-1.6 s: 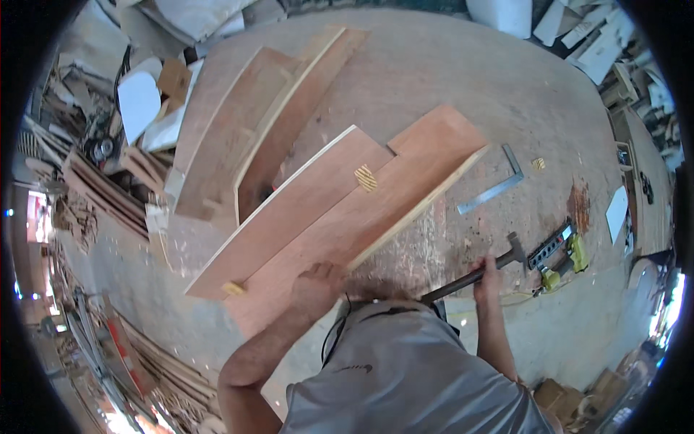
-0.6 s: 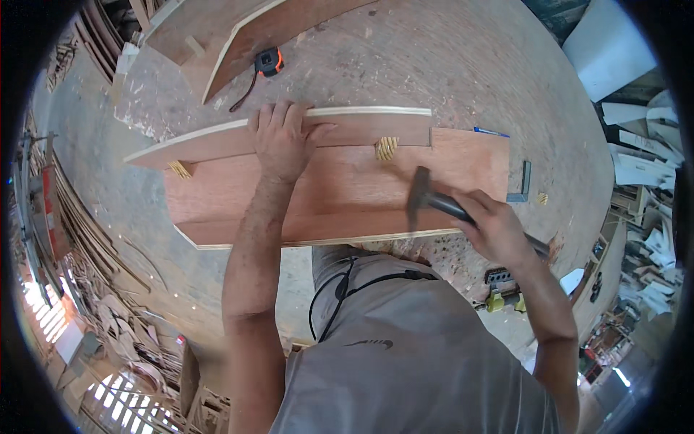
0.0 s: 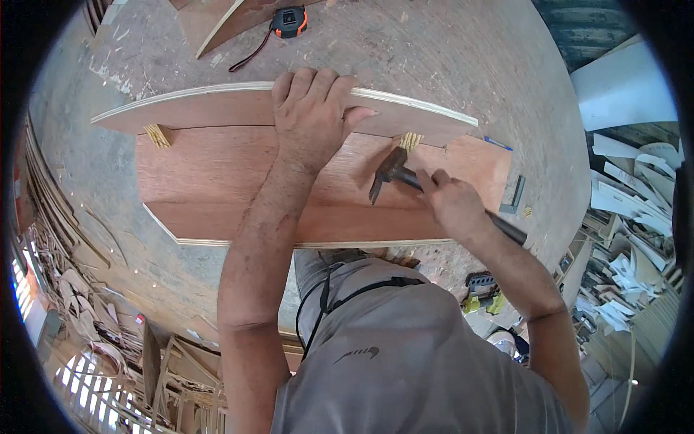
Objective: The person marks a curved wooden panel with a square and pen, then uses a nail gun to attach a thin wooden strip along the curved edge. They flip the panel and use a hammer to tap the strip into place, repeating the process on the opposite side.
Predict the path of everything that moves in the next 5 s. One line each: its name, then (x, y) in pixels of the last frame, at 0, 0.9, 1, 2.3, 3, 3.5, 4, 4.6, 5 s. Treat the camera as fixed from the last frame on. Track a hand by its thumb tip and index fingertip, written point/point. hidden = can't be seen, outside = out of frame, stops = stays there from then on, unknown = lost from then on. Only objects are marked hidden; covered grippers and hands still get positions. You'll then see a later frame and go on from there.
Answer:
reddish plywood assembly with curved side: (320, 174) (336, 172) (340, 171) (341, 172) (333, 169) (337, 169) (339, 166) stops
claw hammer: (428, 187) (440, 187) (445, 168) (443, 176) (436, 179) (457, 183) (445, 168) (448, 179) (443, 180)
right hand: (427, 199)/(427, 177) (440, 197)/(432, 172) (440, 187)/(435, 164) (436, 190)/(436, 166) (436, 187)/(431, 162) (450, 194)/(450, 176) (438, 183)/(440, 159) (445, 189)/(441, 165) (441, 191)/(434, 165)

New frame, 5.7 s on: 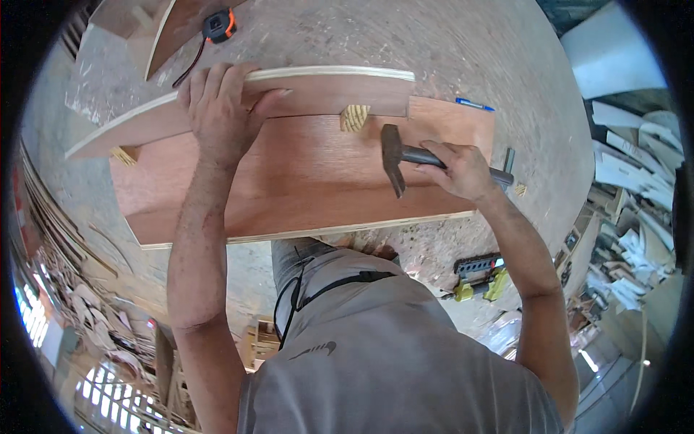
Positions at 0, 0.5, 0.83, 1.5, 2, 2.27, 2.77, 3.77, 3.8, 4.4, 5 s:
reddish plywood assembly with curved side: (298, 157) (323, 167) (340, 165) (319, 158) (312, 165) (329, 134) (302, 170) (315, 179) (310, 180) (248, 176) (245, 177)
claw hammer: (428, 158) (486, 228) (452, 248) (448, 237) stops
green nail gun: (480, 278) (480, 278) (480, 278) (480, 278) (480, 278) (480, 278) (480, 278) (507, 280) (513, 282) (514, 235) (517, 223)
left hand: (283, 93)/(255, 68) (270, 95)/(240, 74) (297, 99)/(269, 70) (310, 98)/(283, 80) (312, 122)/(300, 96) (301, 126)/(320, 108) (290, 231)/(305, 209) (409, 262)/(414, 240) (410, 259)/(415, 238) (437, 242)/(438, 191) (438, 237)/(436, 182)
right hand: (423, 168)/(426, 144) (477, 217)/(474, 221) (448, 235)/(448, 238) (474, 213)/(452, 205) (471, 205)/(453, 197) (453, 198)/(439, 196) (427, 209)/(419, 208) (503, 288)/(500, 285) (510, 293)/(508, 289) (492, 289)/(500, 276) (495, 282)/(503, 277)

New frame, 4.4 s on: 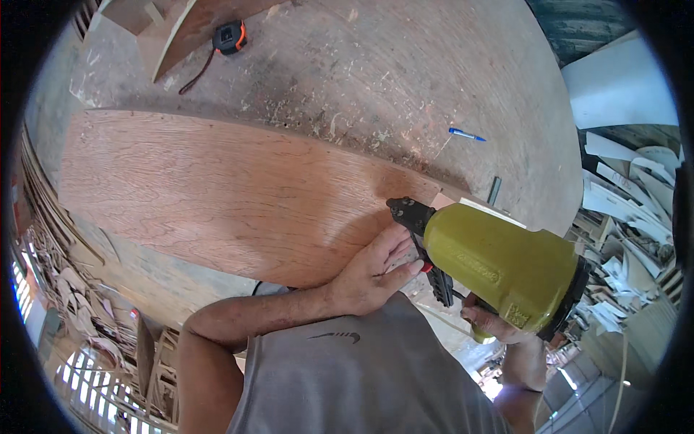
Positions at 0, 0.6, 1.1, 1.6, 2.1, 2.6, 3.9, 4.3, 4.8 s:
reddish plywood assembly with curved side: (249, 195) (245, 194) (248, 198) (334, 186) (366, 178) (351, 176) (334, 182) stops
claw hammer: (430, 256) (430, 256) (430, 256) (430, 256) (430, 256) (447, 262) (430, 168) (427, 164) (427, 176)
green nail gun: (488, 266) (489, 257) (504, 278) (450, 299) (449, 292) (454, 297) stops
left hand: (416, 269)/(421, 222) (417, 264)/(420, 214) (404, 302)/(418, 257) (289, 243)/(320, 217) (349, 115)/(333, 105) (375, 121)/(337, 100) (379, 116)/(350, 96) (379, 113)/(350, 91) (376, 118)/(350, 96)
right hand: (465, 311)/(472, 301) (466, 307)/(474, 303) (483, 318)/(493, 287) (462, 300)/(457, 292) (449, 289)/(453, 289) (443, 252)/(445, 248) (417, 172)/(414, 147) (416, 169)/(411, 146) (414, 181)/(409, 160)

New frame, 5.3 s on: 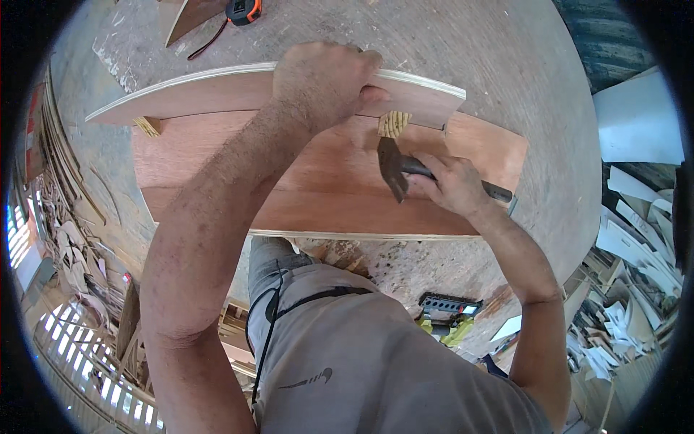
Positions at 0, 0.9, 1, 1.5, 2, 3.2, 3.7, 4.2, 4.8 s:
reddish plywood assembly with curved side: (322, 165) (395, 138) (394, 135) (358, 137) (303, 97) (350, 149) (401, 164) (448, 240) (400, 148)
claw hammer: (426, 169) (460, 305) (417, 309) (325, 309) (347, 298) (392, 271) stops
left hand: (385, 97)/(352, 71) (356, 68)/(325, 44) (360, 71)/(339, 48) (364, 77)/(350, 55) (263, 5)/outside (256, 98)/(255, 87) (323, 134)/(334, 120) (350, 230)/(353, 223) (307, 121)/(326, 142)
right hand: (415, 181)/(418, 156) (450, 291)/(456, 281) (410, 294)/(413, 289) (325, 294)/(331, 293) (355, 285)/(365, 284) (481, 190)/(479, 188) (449, 199)/(456, 200) (469, 286)/(471, 278) (469, 207)/(461, 224)

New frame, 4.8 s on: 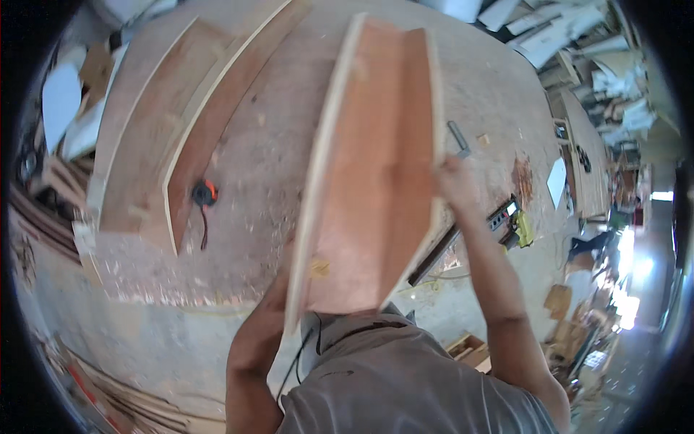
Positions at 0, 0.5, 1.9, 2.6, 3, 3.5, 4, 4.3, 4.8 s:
reddish plywood assembly with curved side: (363, 179) (316, 149) (337, 138) (274, 152) (287, 156) (285, 179) (284, 204) stops
metal try square: (461, 146) (461, 146) (461, 146) (461, 146) (442, 171) (436, 177) (270, 217) (261, 205) (258, 212)
blue pen: (393, 90) (393, 90) (393, 90) (457, 161) (460, 151) (475, 146) (325, 150) (314, 129) (302, 150)
small striped wooden block: (484, 139) (484, 139) (486, 150) (401, 212) stops
left hand: (307, 217)/(327, 218) (245, 250)/(261, 251) (304, 224)/(302, 229) (201, 293)/(190, 289) (320, 322)/(315, 318) (344, 260)/(334, 244) (281, 244)/(279, 234) (288, 231)/(273, 219) (300, 237)/(275, 230)
right hand: (425, 164)/(433, 176) (377, 157)/(374, 155) (480, 148)/(474, 155) (454, 172)/(455, 167) (451, 157)/(460, 152) (463, 145)/(470, 148) (293, 180)/(301, 173) (290, 156)/(304, 156) (282, 167)/(297, 166)

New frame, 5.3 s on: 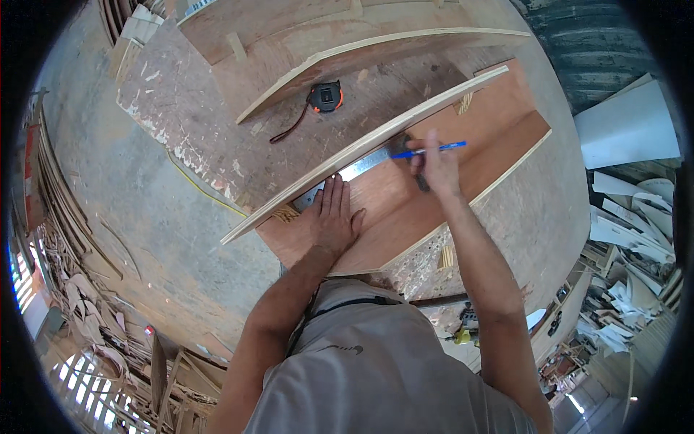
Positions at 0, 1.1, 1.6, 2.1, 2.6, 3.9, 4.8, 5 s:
metal try square: (365, 164) (353, 170) (353, 169) (362, 161) (347, 132) (311, 129) (318, 133) (318, 134)
blue pen: (429, 150) (396, 149) (397, 151) (399, 165) (412, 179) (426, 169) (378, 160) (373, 159)
left hand: (362, 212)/(344, 184) (359, 213)/(342, 185) (359, 213)/(341, 186) (359, 227)/(359, 205) (429, 209)/(429, 186) (326, 160)/(338, 166) (334, 164)/(338, 163) (334, 164)/(339, 164)
right hand: (418, 137)/(410, 151) (378, 155)/(380, 152) (380, 153)/(379, 150) (407, 158)/(415, 148) (413, 176)/(432, 166) (450, 157)/(432, 150) (384, 148)/(376, 150) (378, 148)/(369, 151)

